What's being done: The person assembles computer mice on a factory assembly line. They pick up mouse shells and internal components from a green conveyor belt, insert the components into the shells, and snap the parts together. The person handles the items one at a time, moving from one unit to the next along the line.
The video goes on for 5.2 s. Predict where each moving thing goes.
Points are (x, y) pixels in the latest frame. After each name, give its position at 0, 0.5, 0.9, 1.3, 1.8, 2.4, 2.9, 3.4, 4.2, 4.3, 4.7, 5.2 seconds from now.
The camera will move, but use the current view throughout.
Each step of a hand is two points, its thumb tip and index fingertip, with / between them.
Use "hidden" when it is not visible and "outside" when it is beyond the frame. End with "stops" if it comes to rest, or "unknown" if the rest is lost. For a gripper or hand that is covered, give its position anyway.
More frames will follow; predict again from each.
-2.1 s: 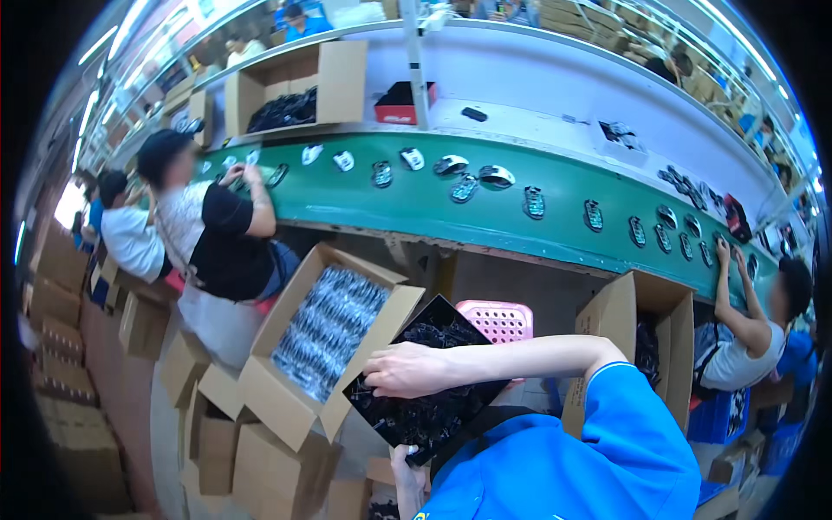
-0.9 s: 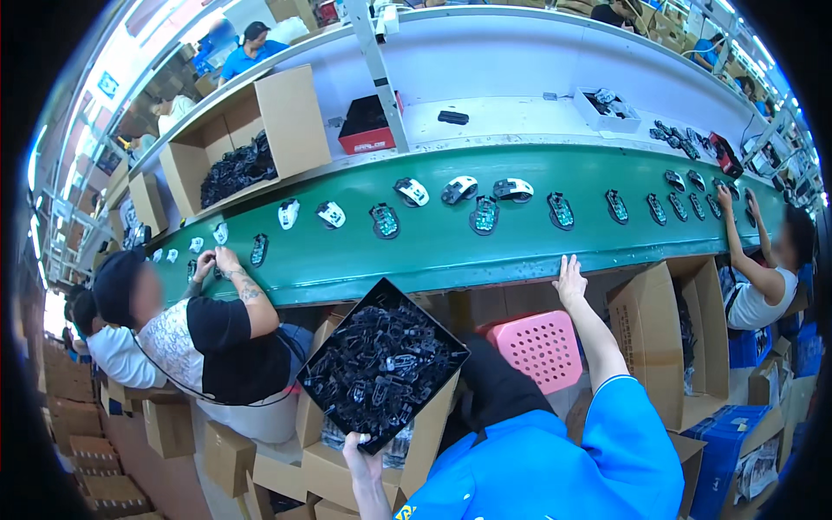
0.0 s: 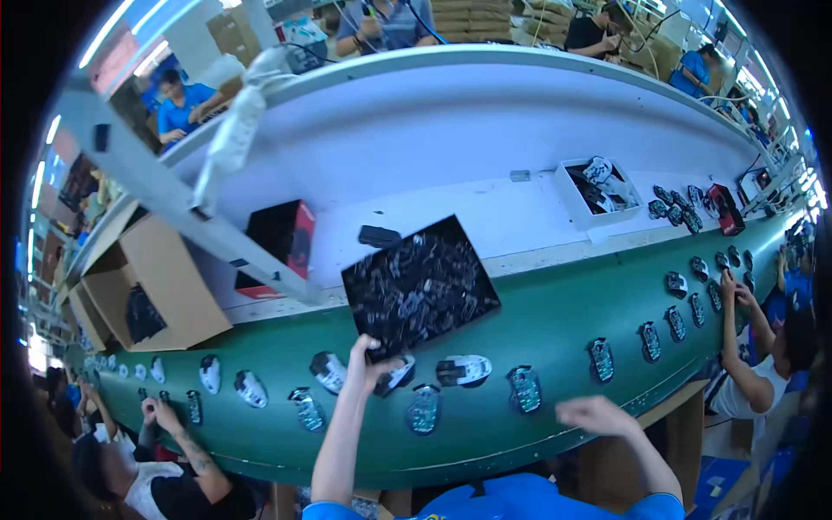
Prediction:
black box of small plastic parts: (420, 287) (465, 252) (467, 259) (456, 255) stops
bunch of black side panels: hidden hidden hidden hidden hidden hidden hidden hidden (689, 439) (697, 437) (629, 431) (373, 434)
left hand: (375, 341)/(383, 338) (420, 281)/(426, 285) (424, 282)/(417, 287) (379, 292)/(372, 272) (384, 413)/(371, 386) (464, 435)/(453, 408) (452, 401)/(439, 377) (461, 405)/(457, 387) (475, 393)/(464, 365) (497, 401)/(488, 373) (455, 451)/(453, 424) (397, 443)/(338, 428)
right hand: (566, 418)/(560, 407) (527, 262)/(525, 253) (531, 275)/(531, 263) (545, 397)/(524, 385) (644, 481)/(645, 471) (619, 439)/(624, 410) (620, 443)/(618, 424) (618, 433)/(613, 423) (690, 437)/(695, 427) (701, 438)/(708, 427) (633, 430)/(632, 411) (341, 426)/(348, 410)

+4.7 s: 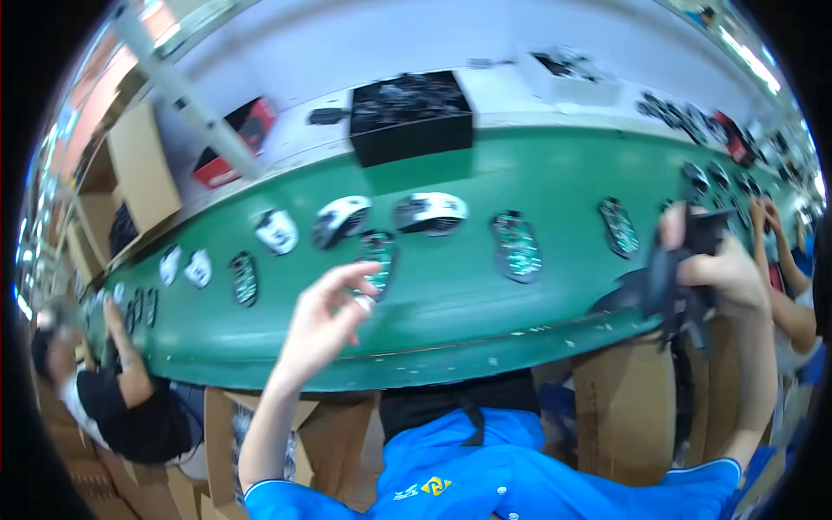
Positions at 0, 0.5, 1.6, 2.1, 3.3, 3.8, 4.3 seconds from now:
bunch of black side panels: (673, 276) (281, 300) (290, 292) stops
white and black mouse shell: (430, 212) (430, 212) (430, 212) (457, 205) (384, 272) (378, 274) (391, 281)
curved black side panel: hidden hidden (520, 191) (550, 217) (442, 296) (428, 305) (430, 307)
left hand: (369, 308)/(372, 265) (326, 329)/(257, 295) (457, 229)/(453, 182) (458, 205)/(412, 162) (396, 345)/(385, 235) (401, 343)/(366, 233) (406, 348)/(371, 257)
right hand: (680, 273)/(670, 236) (258, 287)/(279, 280) (516, 184)/(516, 189) (562, 198)/(557, 199) (468, 276)/(455, 257) (451, 288)/(438, 262) (454, 285)/(453, 263)

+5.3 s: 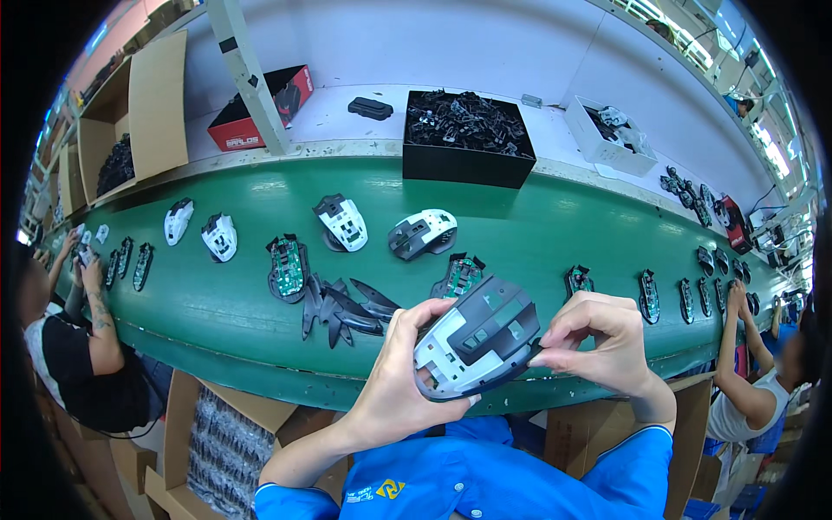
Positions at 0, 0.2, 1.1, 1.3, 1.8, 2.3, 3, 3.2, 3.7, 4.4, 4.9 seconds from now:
white and black mouse shell: (476, 339) (474, 340) (483, 351) (470, 353) (442, 338) (431, 360) (298, 339) (275, 335) (288, 319) (331, 304) (399, 363)
curved black side panel: (507, 372) (505, 373) (501, 391) (497, 388) (470, 362) hidden hidden hidden hidden hidden hidden
small black plastic insert: hidden hidden hidden hidden hidden hidden hidden hidden hidden (386, 202) (393, 356)
left hand: (466, 401)/(438, 300) (470, 399)/(445, 301) (473, 420)/(451, 316) (470, 417)/(439, 314) (444, 399)/(415, 308) (432, 406)/(418, 326) (248, 326)/(325, 314) (241, 327)/(297, 314) (244, 312)/(311, 302) (295, 299)/(362, 289) (374, 368)/(411, 374)
right hand: (534, 360)/(546, 340) (534, 362)/(544, 345) (520, 396)/(478, 277) (524, 398)/(469, 288) (489, 356)/(445, 282) (456, 410)/(431, 314) (489, 128)/(485, 121) (473, 121)/(467, 115) (439, 116)/(440, 109) (393, 202)/(392, 186) (441, 371)/(420, 347)

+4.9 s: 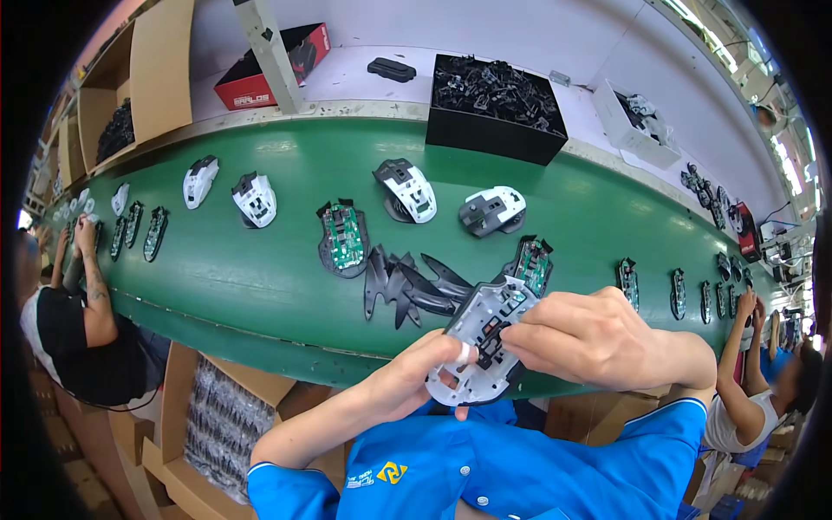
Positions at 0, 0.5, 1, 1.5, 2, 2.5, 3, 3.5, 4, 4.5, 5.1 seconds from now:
white and black mouse shell: (481, 342) (483, 337) (462, 330) (450, 316) (476, 328) (464, 318) (459, 326) (454, 329) (436, 318) (590, 199) (594, 207)
small black plastic insert: (493, 338) (487, 333) (475, 327) (461, 300) hidden hidden hidden hidden hidden hidden hidden
left hand: (464, 349)/(490, 353) (473, 361)/(481, 304) (461, 327)/(463, 300) (444, 306)/(447, 274) (454, 339)/(463, 288) (451, 345)/(441, 284) (443, 353)/(438, 297) (443, 353)/(433, 298) (431, 344)/(417, 281) (449, 251)/(445, 191) (488, 203)/(473, 149)
right hand: (537, 352)/(524, 330) (525, 357)/(527, 341) (498, 334)/(488, 252) (465, 344)/(502, 242) (481, 334)/(524, 263) (468, 339)/(506, 276) (458, 348)/(504, 289) (457, 349)/(502, 294) (449, 342)/(486, 282) (605, 214)/(601, 183) (485, 317)/(475, 296)

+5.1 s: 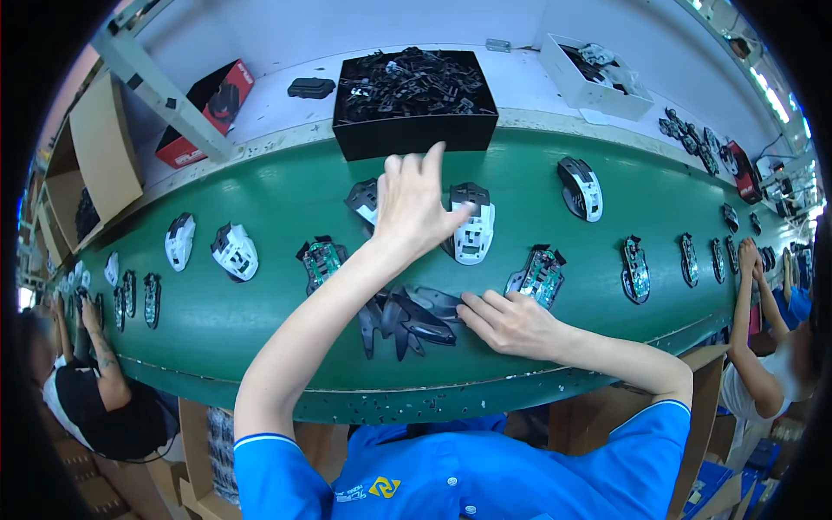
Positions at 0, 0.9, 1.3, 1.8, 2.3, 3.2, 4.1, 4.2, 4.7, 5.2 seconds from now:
white and black mouse shell: (471, 224) (429, 280) (380, 351) (384, 365) (381, 378) (364, 377) (282, 364) (275, 356) (250, 336) (249, 320)
curved black side panel: (442, 303) (500, 350) (432, 397) (425, 401) (432, 402) (406, 401) hidden hidden hidden hidden
small black plastic insert: hidden hidden hidden hidden hidden hidden hidden hidden (411, 81) (389, 43)
left hand: (466, 205)/(439, 151) (431, 327)/(427, 254) (398, 443)/(375, 276) (401, 429)/(365, 297) (397, 434)/(359, 321) (382, 432)/(345, 333) (248, 377)/(306, 348) (243, 364)/(302, 340) (219, 341)/(277, 325) (221, 316)/(281, 294)
right hand: (483, 322)/(469, 305) (549, 330)/(543, 311) (484, 381)/(477, 352) (465, 381)/(463, 355) (466, 386)/(460, 321) (423, 408)/(381, 281) (437, 143)/(432, 110) (453, 86)/(448, 73) (412, 89)/(404, 82) (403, 46)/(409, 43)

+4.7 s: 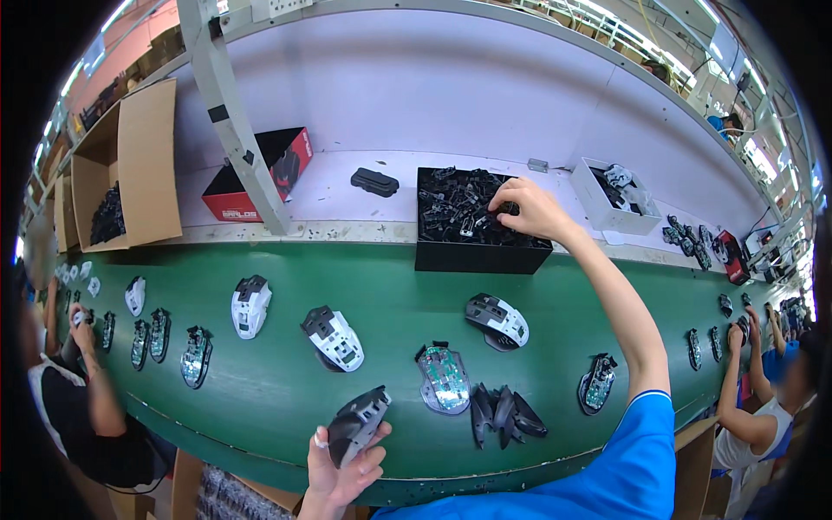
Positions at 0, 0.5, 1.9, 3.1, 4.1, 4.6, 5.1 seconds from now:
white and black mouse shell: (358, 425) (373, 410) (469, 465) (475, 457) (476, 456) (592, 285) (586, 311)
white and black mouse shell: (498, 321) (498, 321) (498, 321) (498, 321) (498, 321) (498, 321) (530, 323)
small black plastic insert: (504, 209) (506, 176) (469, 452) (471, 436) hidden hidden hidden
left hand: (307, 424)/(373, 415) (328, 402)/(389, 387) (457, 462)/(463, 429) (453, 471)/(440, 418) (446, 471)/(436, 428) (431, 423)/(409, 361) (534, 330)/(521, 293)
right hand: (505, 216)/(498, 208) (519, 183)/(519, 180) (492, 464)/(478, 405) (473, 456)/(499, 384) (461, 461)/(493, 408) (603, 293)/(606, 265) (549, 442)/(545, 407)

